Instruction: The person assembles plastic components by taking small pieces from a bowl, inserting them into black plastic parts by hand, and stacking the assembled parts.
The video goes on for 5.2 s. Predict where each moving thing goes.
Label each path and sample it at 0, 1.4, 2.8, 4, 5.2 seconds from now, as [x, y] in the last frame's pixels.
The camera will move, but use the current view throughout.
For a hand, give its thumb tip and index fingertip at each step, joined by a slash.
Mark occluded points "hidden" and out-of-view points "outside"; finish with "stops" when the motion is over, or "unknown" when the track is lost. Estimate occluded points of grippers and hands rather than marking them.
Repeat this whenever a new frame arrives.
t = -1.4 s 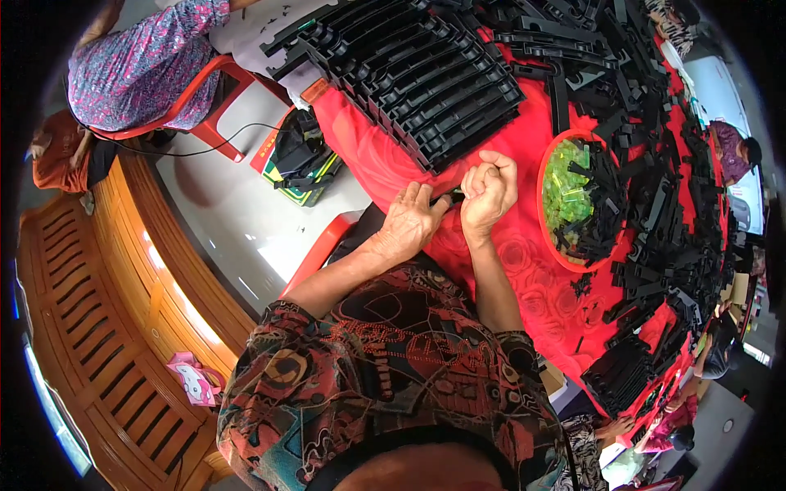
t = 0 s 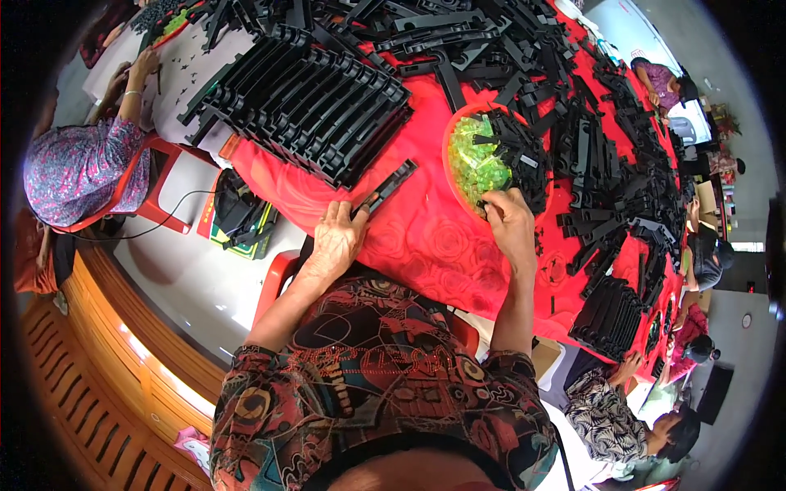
long black plastic housing: [383, 190] [371, 203] [370, 204] [375, 198] [374, 198]
small black plastic strip: hidden [405, 230] [373, 205] [375, 201] hidden
thin metal pick tool: hidden [430, 254] hidden hidden [430, 227]
left hand: [363, 226]/[365, 206] [396, 241]/[397, 246] [350, 231]/[335, 221] [356, 234]/[365, 204] [363, 234]/[369, 202]
right hand: [490, 208]/[488, 199] [412, 221]/[417, 211] [381, 190]/[385, 192] [384, 189]/[389, 192] [376, 196]/[389, 185]

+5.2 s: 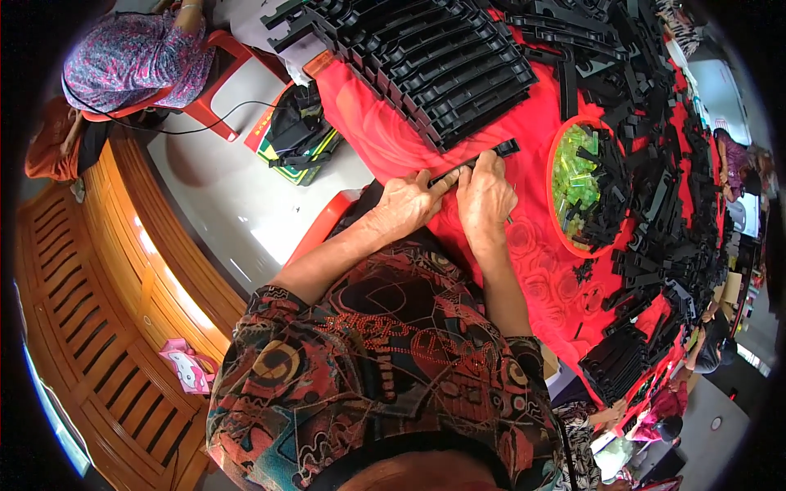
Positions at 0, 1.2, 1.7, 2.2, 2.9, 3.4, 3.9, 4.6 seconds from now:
thin metal pick tool: [510, 220] hidden hidden hidden hidden [490, 182] [476, 169] [470, 174]
left hand: [437, 201]/[456, 171] [434, 202]/[448, 178] [435, 203]/[446, 181] [434, 201]/[447, 176] [422, 209]/[446, 180] [423, 212]/[448, 177] [428, 209]/[454, 172] [421, 213]/[450, 178]
right hand: [466, 167]/[484, 162] [467, 165]/[483, 159] [466, 166]/[483, 158] [465, 164]/[481, 165] [461, 174]/[470, 174] [546, 157]/[529, 143] [521, 136]/[513, 124] [511, 140]/[502, 128]

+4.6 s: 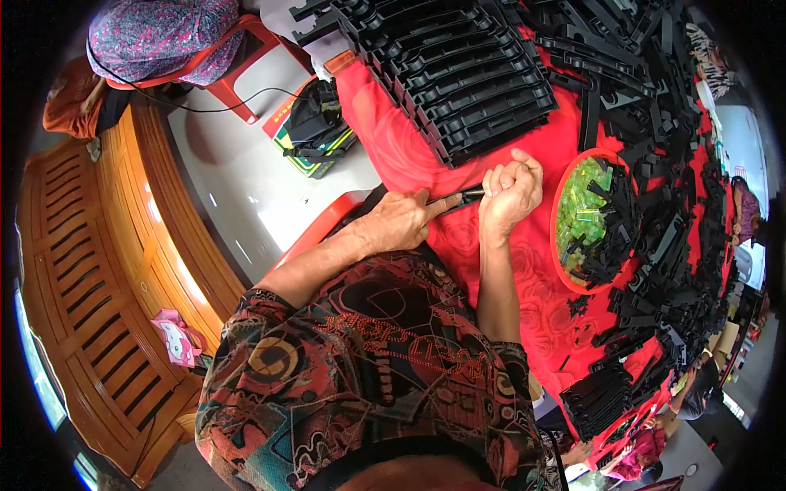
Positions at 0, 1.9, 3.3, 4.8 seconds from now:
long black plastic housing: [470, 194] [463, 170] hidden hidden
thin metal pick tool: [476, 193] [512, 250] hidden hidden
left hand: [423, 224]/[457, 194] [423, 200]/[429, 186] [447, 65]/[446, 48] [486, 228]/[474, 224]
right hand: [523, 164]/[515, 151] [548, 241]/[548, 228] [476, 217]/[484, 213] [630, 320]/[634, 321]

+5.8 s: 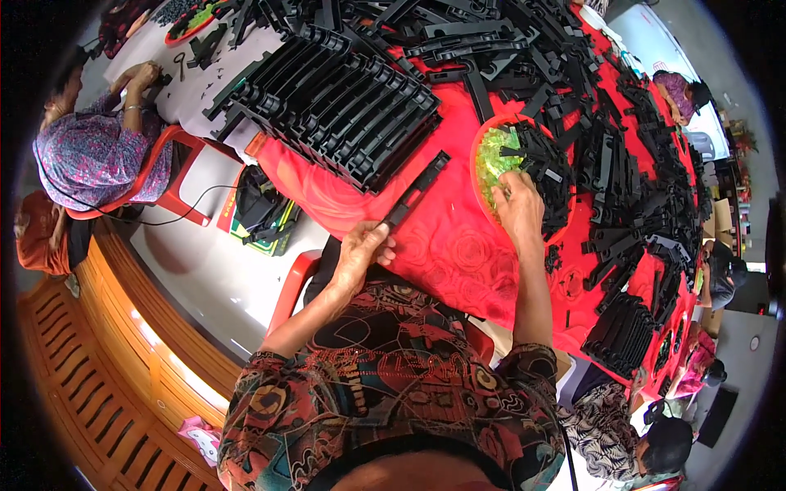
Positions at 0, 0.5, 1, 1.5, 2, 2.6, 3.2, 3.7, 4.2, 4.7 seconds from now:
long black plastic housing: [414, 194] [406, 203] [406, 203] [404, 205] [401, 209] [398, 204] [399, 206] [402, 205] [401, 206] [394, 211]
small green level vial: hidden hidden hidden hidden [465, 169] [408, 208] hidden hidden hidden hidden
left hand: [380, 224]/[385, 230] [382, 236]/[382, 236] [382, 238]/[380, 239] [382, 237]/[381, 239] [383, 239]/[381, 241] [397, 251]/[393, 223] [393, 241]/[401, 216] stops
right hand: [496, 187]/[503, 181] [493, 181]/[496, 171] [483, 152]/[494, 161] [484, 165]/[485, 157] [470, 163]/[475, 161] [417, 194]/[420, 194] [413, 206]/[416, 204] [423, 205]/[420, 200] [446, 176]/[432, 168] [429, 181]/[414, 177]

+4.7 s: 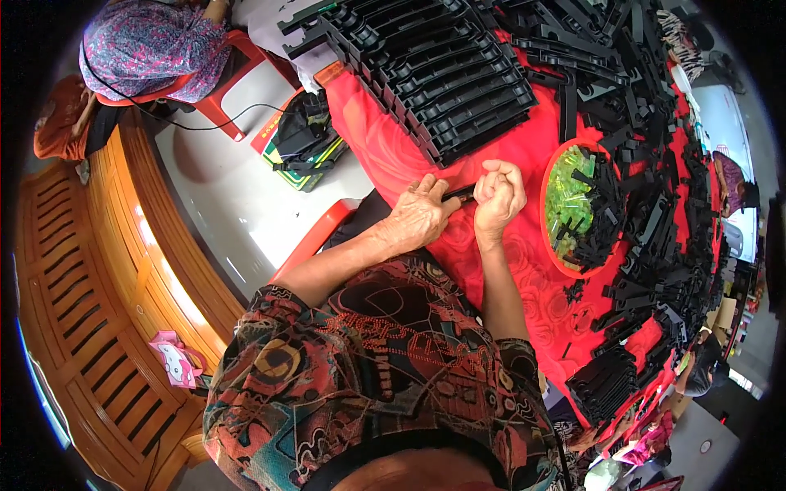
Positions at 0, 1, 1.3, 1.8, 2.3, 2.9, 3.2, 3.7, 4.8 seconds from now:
long black plastic housing: [463, 193] [467, 195] [485, 190] [485, 190] [483, 192] [486, 201] [486, 201] [486, 201] [471, 192]
small black plastic strip: hidden hidden hidden hidden hidden [523, 210] [498, 211] [476, 227] [465, 198]
thin metal pick tool: [469, 199] hidden hidden hidden hidden [533, 232] hidden hidden hidden
left hand: [444, 216]/[454, 202] [441, 215]/[451, 202] [442, 213]/[454, 199] [441, 214]/[462, 193] [444, 215]/[457, 198] [501, 213]/[503, 230] [485, 219]/[483, 233] [468, 236]/[458, 235] [426, 225]/[436, 207]
right hand: [501, 175]/[488, 164] [494, 173]/[490, 166] [592, 177]/[596, 169] [601, 160]/[609, 159] [608, 140]/[610, 142] [548, 200]/[543, 198] [507, 209]/[506, 205] [482, 224]/[487, 223] [480, 190]/[482, 192]

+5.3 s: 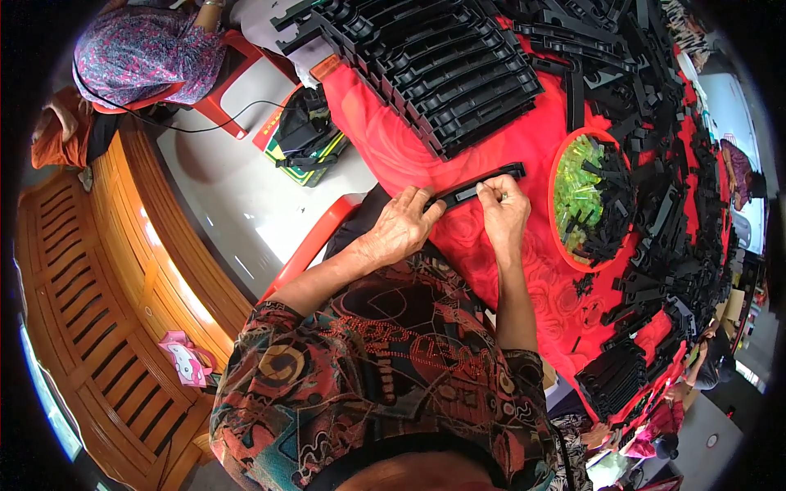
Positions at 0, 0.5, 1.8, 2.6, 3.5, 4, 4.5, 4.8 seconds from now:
left hand: [428, 221]/[440, 202] [433, 223]/[454, 202] [438, 225]/[465, 200] [438, 229]/[465, 202] [441, 219]/[463, 199] [426, 227]/[448, 203] [419, 230]/[445, 200] [419, 229]/[450, 195]
right hand: [480, 186]/[484, 188] [482, 190]/[491, 196] [475, 194]/[492, 190] [475, 200]/[493, 194] [500, 182]/[509, 184] [545, 194]/[539, 183] [528, 166]/[507, 162] [523, 162]/[499, 160]

